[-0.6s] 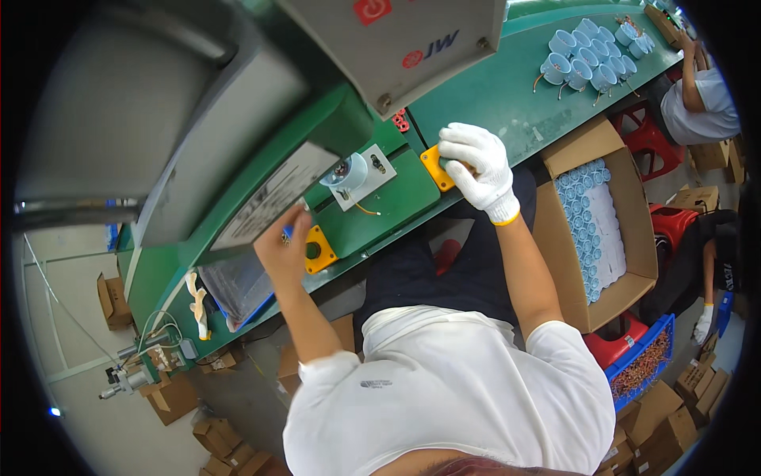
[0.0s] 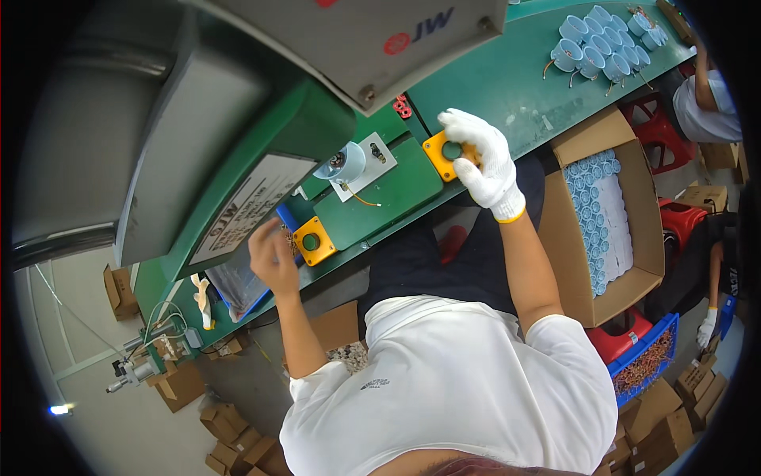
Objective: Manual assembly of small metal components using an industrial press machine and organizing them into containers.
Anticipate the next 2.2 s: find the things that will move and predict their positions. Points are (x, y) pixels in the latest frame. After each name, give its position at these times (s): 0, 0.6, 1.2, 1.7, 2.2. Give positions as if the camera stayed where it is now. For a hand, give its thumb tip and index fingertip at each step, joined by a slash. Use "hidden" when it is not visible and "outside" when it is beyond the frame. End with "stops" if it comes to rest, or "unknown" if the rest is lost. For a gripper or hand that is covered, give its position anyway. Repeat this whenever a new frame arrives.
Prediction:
right hand: (456, 162)/(450, 138) (456, 160)/(447, 132) (448, 164)/(444, 134) (345, 181)/(331, 144) (437, 21)/(445, 18)

